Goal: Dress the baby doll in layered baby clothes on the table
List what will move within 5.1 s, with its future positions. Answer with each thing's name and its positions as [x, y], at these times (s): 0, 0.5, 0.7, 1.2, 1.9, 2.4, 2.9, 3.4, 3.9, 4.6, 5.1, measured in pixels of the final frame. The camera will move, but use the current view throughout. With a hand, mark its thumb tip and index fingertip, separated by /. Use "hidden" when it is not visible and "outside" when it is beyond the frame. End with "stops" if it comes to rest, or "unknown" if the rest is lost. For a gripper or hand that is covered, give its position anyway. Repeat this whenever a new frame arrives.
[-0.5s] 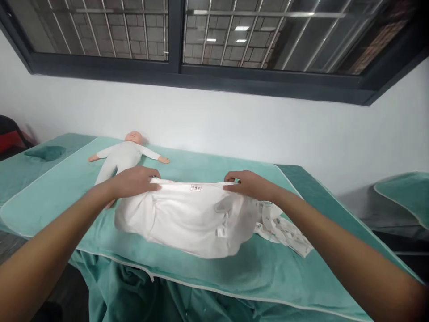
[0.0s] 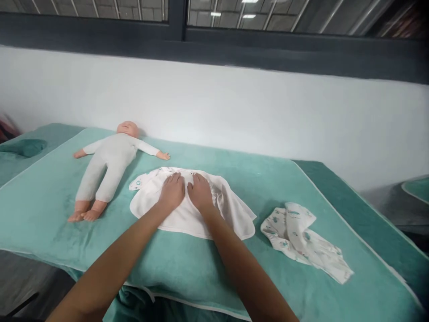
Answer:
white patterned baby shirt: [192, 204] [192, 189] stops
left hand: [183, 185]/[185, 180] [183, 171]/[180, 162] [185, 169]/[182, 160] [183, 191]/[184, 190] [169, 204]/[166, 211] [166, 200]/[163, 210] stops
right hand: [191, 183]/[191, 176] [200, 175]/[204, 164] [200, 174]/[206, 164] [189, 184]/[189, 174] [202, 216]/[204, 217] [240, 187]/[244, 190] [258, 171]/[260, 168] [227, 177]/[225, 172] [177, 178]/[173, 175] [169, 186]/[175, 174] [170, 181]/[173, 172]

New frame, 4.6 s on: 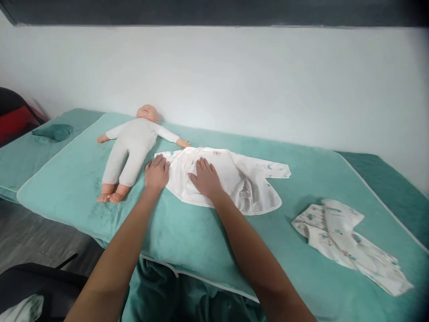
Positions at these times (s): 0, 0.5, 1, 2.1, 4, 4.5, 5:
white patterned baby shirt: [218, 180] [219, 179] [220, 180] [222, 179] [219, 182] [195, 175] [195, 175]
left hand: [168, 164]/[171, 160] [166, 163]/[166, 161] [192, 186]/[189, 186] [185, 180]/[180, 187] [174, 173]/[174, 180] [126, 153]/[129, 151] [127, 139]/[132, 144]
right hand: [190, 173]/[196, 161] [192, 168]/[194, 159] [202, 164]/[205, 156] [193, 158]/[191, 154] unknown

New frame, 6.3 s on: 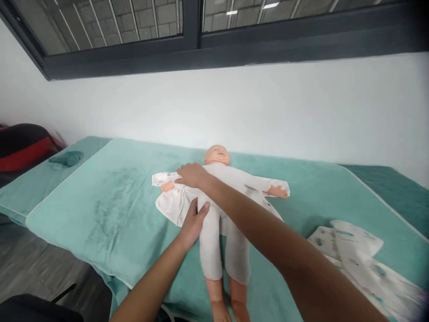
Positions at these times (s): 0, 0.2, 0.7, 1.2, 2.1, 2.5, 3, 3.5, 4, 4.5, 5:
baby doll: [223, 192] [224, 188] [221, 194] [225, 195] [222, 193] [212, 193] [220, 200] [220, 200] [215, 198] [206, 193] [200, 188]
white patterned baby shirt: [184, 202] [184, 202] [192, 202] [191, 200] [251, 213] [238, 215] [237, 210] [242, 208] [239, 208] [234, 206] [235, 204]
left hand: [207, 203]/[207, 198] [199, 201]/[201, 199] [176, 175]/[178, 177] [177, 172]/[178, 175] [193, 181]/[194, 176] [192, 172]/[191, 176] [211, 174]/[217, 174] [225, 179]/[224, 172] [238, 185]/[242, 180] [239, 175]/[250, 169] [233, 176]/[238, 176]
right hand: [178, 180]/[182, 176] [177, 182]/[183, 179] [187, 172]/[193, 173] [192, 176]/[198, 178] [243, 183]/[247, 178] [231, 188]/[233, 179] [231, 188]/[232, 181] [263, 184]/[265, 182] [274, 185]/[278, 182] [255, 186]/[261, 184] unknown

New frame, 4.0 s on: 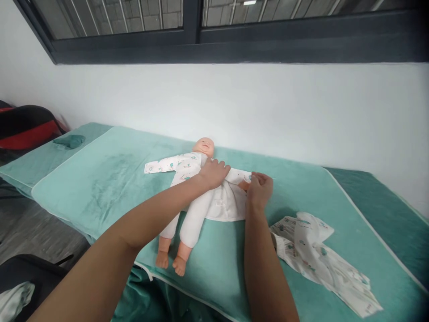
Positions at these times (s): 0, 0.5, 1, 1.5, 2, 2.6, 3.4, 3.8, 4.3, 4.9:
baby doll: [198, 183] [191, 179] [188, 176] [194, 180] stops
white patterned baby shirt: [218, 193] [214, 192] [213, 189] [211, 185] [192, 179] [189, 176] [185, 174] [188, 173] stops
left hand: [221, 174]/[225, 170] [222, 166]/[234, 161] [218, 166]/[223, 167] [218, 162]/[224, 163] [182, 170]/[184, 166] [165, 201]/[169, 202] [196, 151]/[198, 154] [197, 149]/[198, 151] [199, 149]/[197, 145] [196, 151]/[195, 144]
right hand: [253, 176]/[258, 174] [237, 177]/[243, 176] unknown

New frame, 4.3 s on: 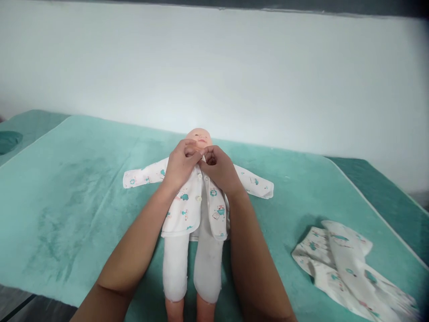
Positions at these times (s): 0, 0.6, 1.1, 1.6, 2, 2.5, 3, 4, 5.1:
left hand: [203, 152]/[198, 145] [201, 155]/[196, 143] [196, 163]/[197, 166] [199, 174]/[195, 180] [199, 176]/[198, 174] [200, 174]/[197, 173] [200, 176]/[196, 174] [200, 178]/[198, 175] [193, 190]/[194, 190]
right hand: [200, 161]/[202, 156] [200, 164]/[200, 150] [200, 187]/[210, 188] [207, 178]/[207, 181] [207, 178]/[207, 179] [206, 178]/[206, 179] [205, 180]/[206, 182] [202, 185]/[202, 177] [194, 204]/[209, 207]

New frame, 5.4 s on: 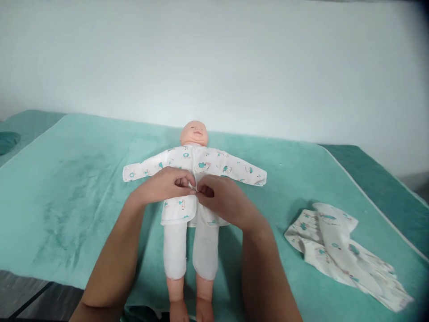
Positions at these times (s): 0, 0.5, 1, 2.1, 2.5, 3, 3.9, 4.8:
white patterned baby shirt: [194, 182] [194, 182] [194, 183] [194, 183] [193, 183] [180, 186] [171, 217] hidden
white patterned baby pants: [339, 250] [339, 250] [339, 250] [339, 250] [339, 250] [339, 250] [239, 218] outside
left hand: [192, 191]/[192, 192] [192, 182]/[187, 184] [194, 166]/[195, 166] [196, 165]/[201, 168] [196, 169]/[193, 169] [163, 163]/[164, 158] [252, 271]/[237, 233] unknown
right hand: [199, 193]/[204, 197] [200, 181]/[204, 184] [197, 171]/[200, 172] [201, 167]/[199, 172] [196, 179]/[200, 175] [243, 175]/[242, 174] [303, 219]/[282, 215] unknown

